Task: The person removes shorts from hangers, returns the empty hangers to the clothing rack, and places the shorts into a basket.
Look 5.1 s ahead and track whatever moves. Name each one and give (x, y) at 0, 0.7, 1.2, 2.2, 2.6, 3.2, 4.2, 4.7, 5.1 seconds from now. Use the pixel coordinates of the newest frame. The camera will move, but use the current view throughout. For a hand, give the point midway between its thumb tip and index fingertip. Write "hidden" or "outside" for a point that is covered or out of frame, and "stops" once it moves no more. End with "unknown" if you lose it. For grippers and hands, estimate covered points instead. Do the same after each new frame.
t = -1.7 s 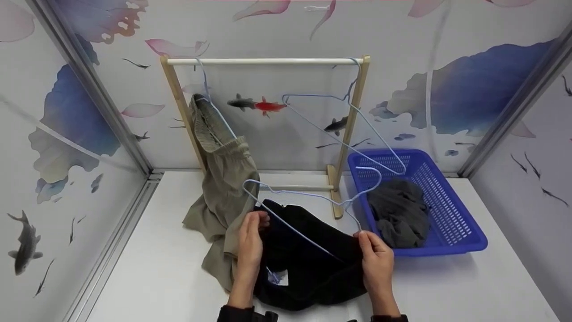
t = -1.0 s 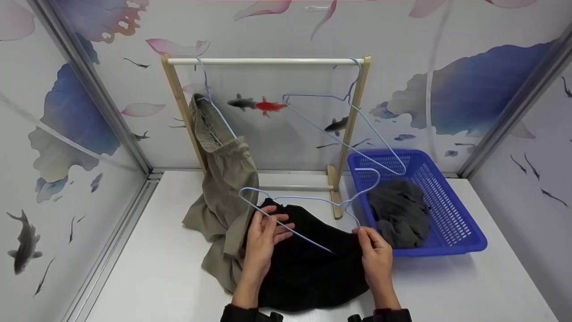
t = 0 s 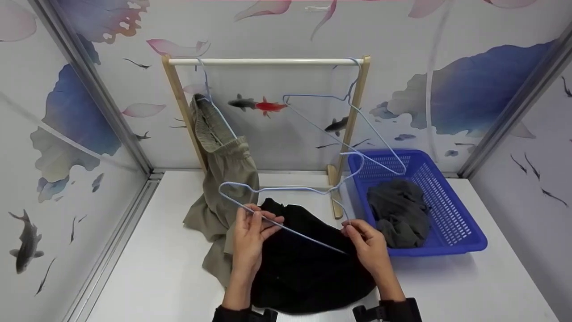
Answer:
light blue wire hanger: (302, 209) (295, 205) (322, 197) (329, 181) (326, 175) (321, 161) (325, 135) (320, 133) (317, 131)
left hand: (264, 211) (258, 205) (280, 214) (286, 223) (286, 223) (287, 225) (288, 225) (289, 226) (293, 228)
right hand: (348, 225) (349, 220) (366, 224) (370, 214) (368, 205) (364, 187) (365, 157) (360, 150) (357, 147)

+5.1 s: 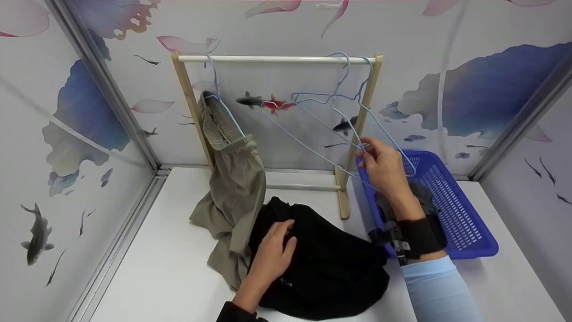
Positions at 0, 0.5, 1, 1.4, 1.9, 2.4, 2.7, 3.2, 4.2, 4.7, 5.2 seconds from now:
right hand: (366, 148) (362, 150) (366, 162) (381, 173) (386, 196) (369, 217) (358, 229) (339, 245) (304, 270) (304, 256) (303, 250)

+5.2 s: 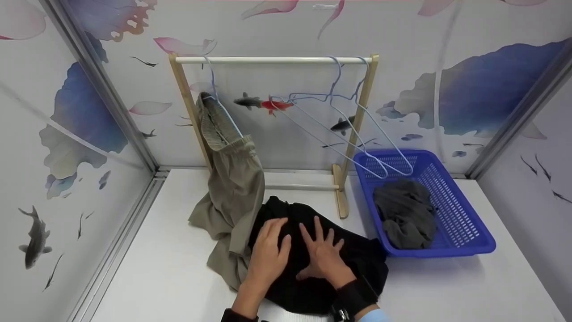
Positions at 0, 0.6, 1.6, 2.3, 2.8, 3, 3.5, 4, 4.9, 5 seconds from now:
black shorts: (315, 258) (313, 253) (318, 248) (330, 251) (338, 248) (346, 244) (369, 231) (390, 223) (418, 213) (420, 213)
left hand: (292, 227) (297, 232) (304, 236) (304, 237) (304, 236) (307, 236) (310, 236) (318, 234) (344, 228) (350, 228)
right hand: (302, 250) (303, 251) (334, 241) (351, 238) (363, 226) (374, 224) (403, 216) (430, 208) (460, 205) (461, 205)

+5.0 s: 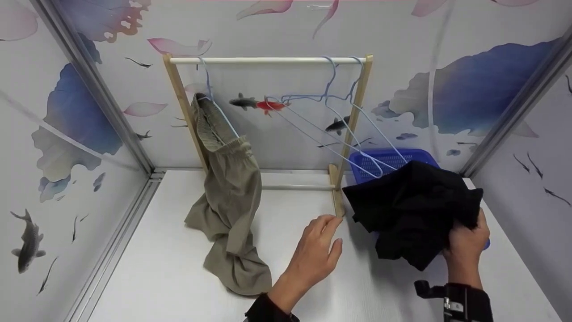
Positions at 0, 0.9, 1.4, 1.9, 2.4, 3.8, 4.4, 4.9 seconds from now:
black shorts: (415, 211) (418, 202) (421, 199) (409, 206) (401, 209) (408, 207) stops
left hand: (346, 228) (370, 236) (373, 235) (374, 237) (375, 241) (322, 218) (305, 202) (296, 189)
right hand: (455, 203) (458, 204) (461, 203) (439, 206) (420, 213) (400, 206) (370, 197) (361, 193)

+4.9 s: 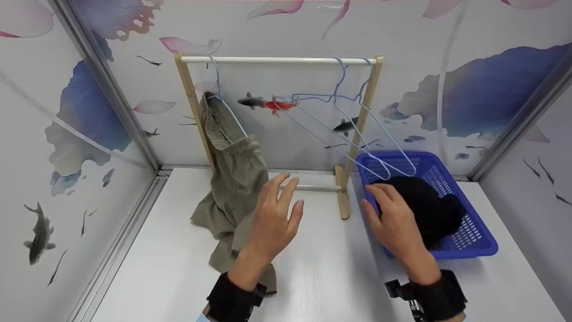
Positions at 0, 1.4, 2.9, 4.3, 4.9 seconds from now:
khaki shorts: (236, 192) (234, 190) (236, 189) (245, 192) (251, 209)
light blue wire hanger: (229, 120) (229, 119) (221, 114) (248, 135) (265, 163)
left hand: (304, 189) (259, 148) (238, 147) (238, 183) (241, 206)
right hand: (368, 195) (349, 212) (353, 222) (345, 222) (345, 224)

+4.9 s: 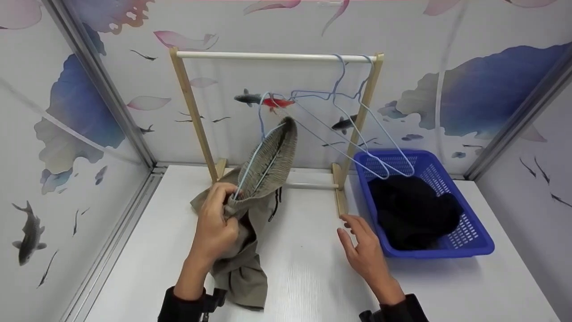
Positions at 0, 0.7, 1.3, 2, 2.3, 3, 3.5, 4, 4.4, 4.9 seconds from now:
khaki shorts: (248, 207) (258, 225) (268, 236) (273, 241) (273, 243) (270, 240) (272, 229) (272, 234) stops
light blue wire hanger: (263, 161) (287, 207) (304, 230) (308, 231) (309, 231) (308, 222) (314, 209) (308, 222) (306, 226) (303, 230)
left hand: (238, 206) (250, 236) (262, 250) (269, 232) (268, 230) (267, 199) (273, 184) (271, 192) (265, 199) (260, 207)
right hand: (343, 223) (344, 224) (349, 215) (346, 221) (344, 223) (347, 225) (350, 219) (348, 235) (349, 238) (345, 233)

